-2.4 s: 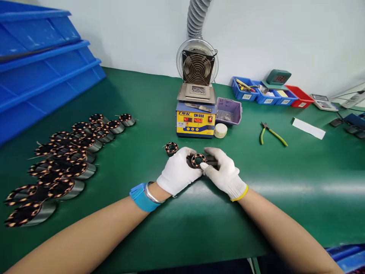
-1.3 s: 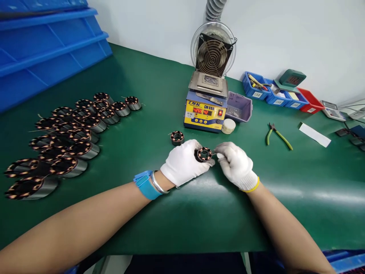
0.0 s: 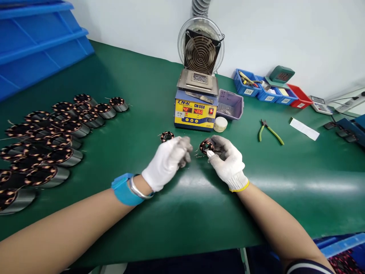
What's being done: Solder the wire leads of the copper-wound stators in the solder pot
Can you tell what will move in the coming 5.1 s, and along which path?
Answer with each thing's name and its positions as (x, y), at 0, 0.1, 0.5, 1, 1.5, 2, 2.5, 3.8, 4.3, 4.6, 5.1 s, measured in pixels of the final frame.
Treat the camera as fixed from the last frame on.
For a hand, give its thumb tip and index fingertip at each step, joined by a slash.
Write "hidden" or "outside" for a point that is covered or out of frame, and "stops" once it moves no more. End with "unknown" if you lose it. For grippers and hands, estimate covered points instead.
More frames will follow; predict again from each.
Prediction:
copper-wound stator: (207, 147) (206, 148) (206, 147) (218, 128) (204, 50) (203, 52) (190, 103) (209, 62) (210, 57) (212, 57) (242, 151)
left hand: (193, 143)/(191, 152) (199, 149)/(196, 156) (196, 151)/(195, 157) (199, 150)/(198, 160) (210, 157)/(208, 163) (210, 159)/(208, 164) (196, 136)/(191, 124) (205, 150)/(205, 136) (205, 151)/(206, 137) (205, 153)/(206, 138) (181, 146)/(175, 118)
right hand: (208, 152)/(212, 138) (206, 154)/(210, 139) (206, 153)/(211, 139) (218, 130)/(223, 117) (209, 67)/(204, 53) (207, 71)/(203, 57) (190, 106)/(195, 85) (207, 67)/(210, 61) (206, 64)/(210, 58) (209, 61)/(213, 55) (244, 149)/(239, 148)

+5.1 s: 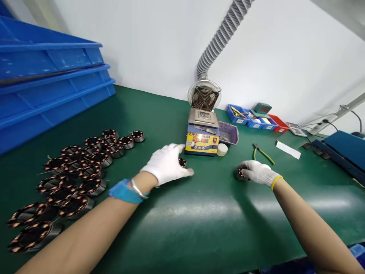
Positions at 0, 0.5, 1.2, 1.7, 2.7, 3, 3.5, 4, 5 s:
copper-wound stator: (182, 163) (189, 167) (197, 171) (197, 169) (206, 163) (206, 163) (211, 161) (217, 98) (201, 123)
left hand: (193, 171)/(186, 147) (191, 185)/(191, 152) (202, 177)/(198, 168) (202, 173)/(197, 161) (200, 161)/(195, 167) (198, 163)/(194, 169) (194, 163)/(192, 170) (204, 165)/(201, 172) (199, 158)/(194, 146)
right hand: (244, 171)/(239, 170) (197, 186)/(199, 171) (205, 174)/(202, 173) (201, 171)/(199, 163) (205, 167)/(208, 157) (205, 166)/(208, 157) (210, 162)/(213, 154) (215, 104)/(217, 98) (203, 125)/(205, 116)

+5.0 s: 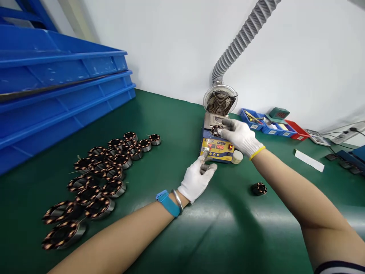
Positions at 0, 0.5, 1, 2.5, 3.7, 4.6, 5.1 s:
copper-wound stator: (217, 130) (209, 160) (234, 109) (269, 177) (269, 190) stops
copper-wound stator: (155, 139) (155, 139) (155, 139) hidden (187, 172) (213, 176) (218, 171)
left hand: (214, 166)/(208, 153) (210, 168)/(203, 149) (215, 172)/(207, 153) (175, 142)/(163, 130) (198, 176)/(190, 161) (215, 184)/(213, 174) (202, 165)/(201, 173)
right hand: (219, 131)/(221, 122) (206, 155)/(207, 159) (229, 111)/(233, 107) (270, 174)/(266, 172) (205, 189)/(206, 172) (216, 182)/(218, 167) (223, 172)/(219, 164)

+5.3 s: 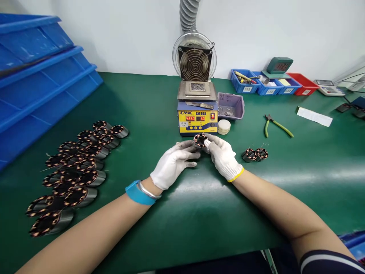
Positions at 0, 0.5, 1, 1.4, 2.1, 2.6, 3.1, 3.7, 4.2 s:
copper-wound stator: (201, 141) (199, 142) (198, 145) (199, 145) (200, 145) (209, 83) (195, 65) (193, 68) (182, 136)
left hand: (192, 154)/(194, 144) (184, 149)/(185, 152) (179, 146)/(179, 151) (179, 145)/(177, 153) (194, 157)/(191, 160) (202, 161)/(202, 164) (203, 159)/(204, 162) (194, 144)/(192, 135) (181, 145)/(181, 129)
right hand: (204, 140)/(201, 135) (203, 142)/(201, 133) (199, 150)/(201, 134) (200, 150)/(202, 134) (200, 150)/(202, 134) (211, 91)/(209, 70) (201, 78)/(195, 70) (192, 73)/(193, 63) (177, 132)/(182, 142)

